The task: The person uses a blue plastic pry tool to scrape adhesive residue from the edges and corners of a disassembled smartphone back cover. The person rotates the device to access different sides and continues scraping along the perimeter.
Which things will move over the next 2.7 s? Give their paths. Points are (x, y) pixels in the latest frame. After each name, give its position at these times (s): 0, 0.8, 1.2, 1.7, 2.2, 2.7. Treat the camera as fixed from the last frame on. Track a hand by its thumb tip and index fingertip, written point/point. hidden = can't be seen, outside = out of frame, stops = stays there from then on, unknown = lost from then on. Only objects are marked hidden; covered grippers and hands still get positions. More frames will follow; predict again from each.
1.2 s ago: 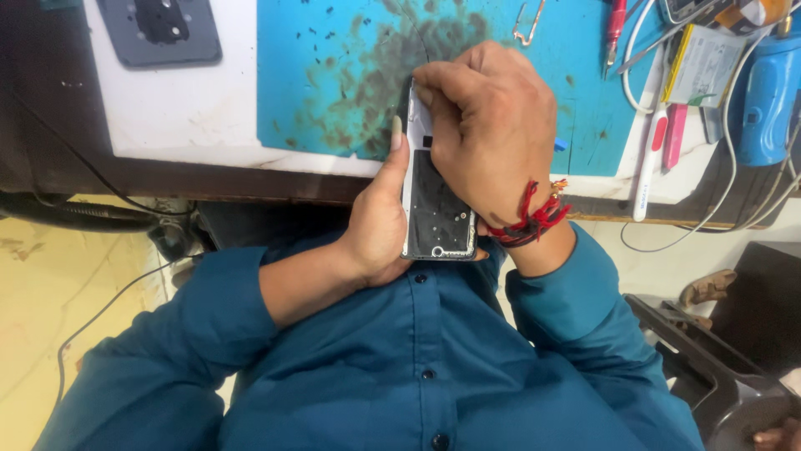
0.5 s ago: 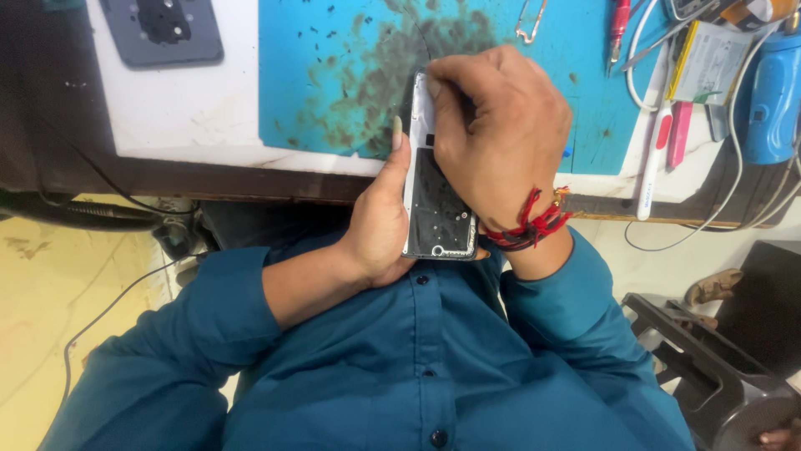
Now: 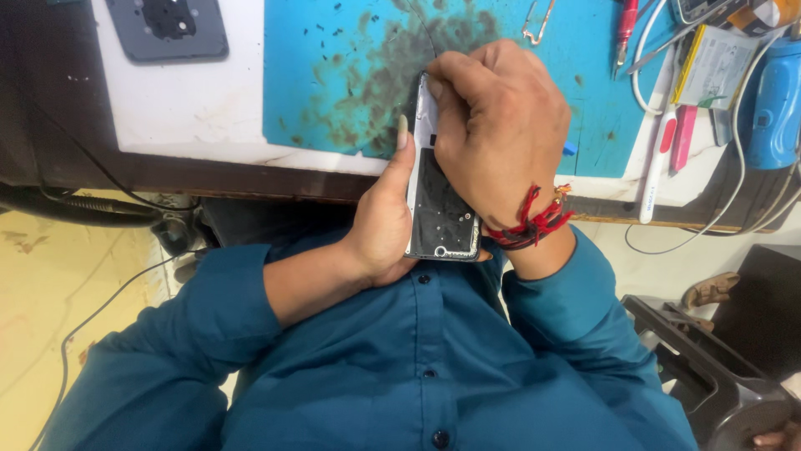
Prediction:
blue plastic pry tool: (569, 150) (573, 139) (572, 162) (568, 191) (558, 239) hidden
left hand: (403, 135)/(473, 146) (401, 136)/(472, 155) (402, 138)/(456, 137) (400, 137)/(458, 134) (398, 134)/(469, 141) (396, 127)/(470, 143)
right hand: (444, 87)/(437, 80) (442, 100)/(433, 93) (442, 125)/(429, 119) (438, 164)/(422, 150) (439, 237)/(414, 217) (455, 183)/(451, 178)

